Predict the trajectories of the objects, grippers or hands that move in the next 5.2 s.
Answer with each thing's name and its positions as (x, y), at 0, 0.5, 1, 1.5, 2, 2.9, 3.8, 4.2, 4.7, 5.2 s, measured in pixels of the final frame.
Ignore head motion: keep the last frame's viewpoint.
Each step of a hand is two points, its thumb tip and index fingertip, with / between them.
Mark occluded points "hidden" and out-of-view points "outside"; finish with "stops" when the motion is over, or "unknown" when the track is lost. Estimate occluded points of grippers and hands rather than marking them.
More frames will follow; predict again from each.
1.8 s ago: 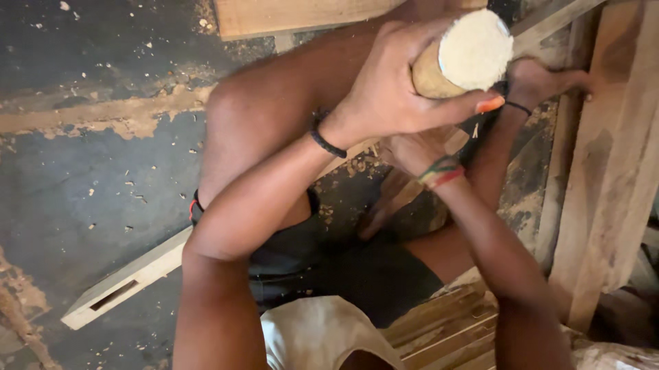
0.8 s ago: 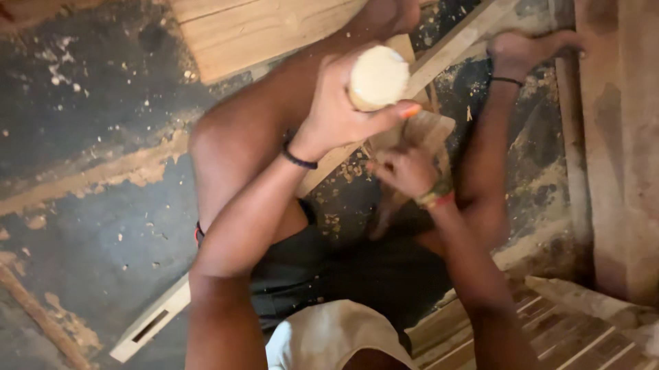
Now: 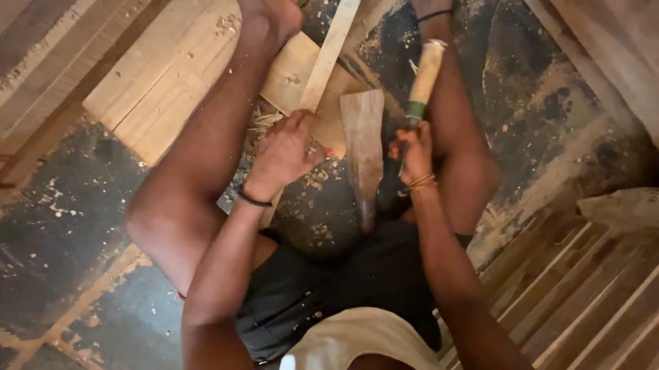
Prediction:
wide chisel with light wooden handle and green band: (416, 109) (402, 118) (409, 126) (375, 125) stops
narrow chisel with dark metal-capped handle: hidden hidden hidden (499, 144) (442, 140) (336, 133) (339, 134) (194, 112) (331, 137) (227, 87)
left hand: (323, 151)/(314, 119) (314, 150)/(308, 121) (306, 142)/(293, 120) (304, 148)/(296, 125) (285, 131)/(268, 109) (266, 70)/(231, 33) (330, 117)/(311, 103) (173, 90)/(183, 93) (361, 159)/(349, 155) (229, 66)/(219, 73)
right hand: (402, 133)/(409, 126) (399, 129)/(394, 127) (395, 145)/(419, 132) (493, 191)/(497, 189) (479, 160)/(485, 163) (386, 135)/(357, 113) (353, 137)/(357, 113) (318, 157)/(318, 136) (374, 144)/(379, 139) (378, 141)/(381, 123)

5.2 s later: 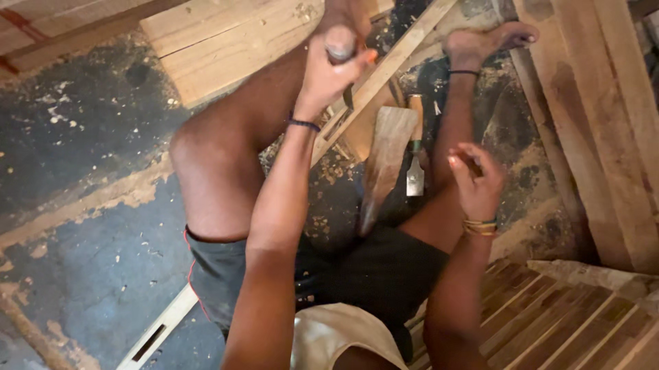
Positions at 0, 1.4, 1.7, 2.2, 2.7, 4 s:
narrow chisel with dark metal-capped handle: (344, 72) hidden hidden hidden (453, 39) (393, 62)
left hand: (373, 54)/(357, 57) (449, 76)/(443, 63) (443, 68)/(437, 54) (440, 81)/(442, 67) (495, 35)/(476, 9) (440, 65)/(421, 50)
right hand: (455, 157)/(462, 144) outside/(450, 15) (431, 20)/(434, 29) (425, 23)/(422, 27) (525, 50)/(510, 47) (495, 133)/(540, 128)

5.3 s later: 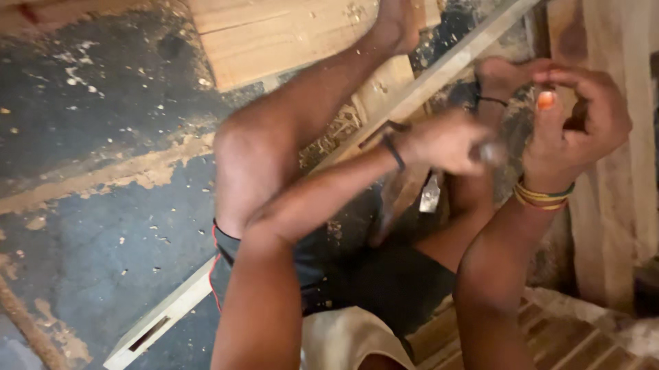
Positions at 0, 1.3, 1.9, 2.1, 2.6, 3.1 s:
narrow chisel with dark metal-capped handle: (448, 144) hidden hidden hidden hidden (440, 105)
left hand: (478, 169)/(487, 154) (453, 140)/(456, 105) (455, 114)/(452, 93) (469, 106)/(463, 90) (464, 127)/(467, 105) (467, 123)/(467, 106)
right hand: (547, 90)/(556, 74) (424, 84)/(436, 108) (427, 54)/(446, 69) (452, 30)/(456, 55) (441, 69)/(438, 62) (503, 103)/(521, 78)

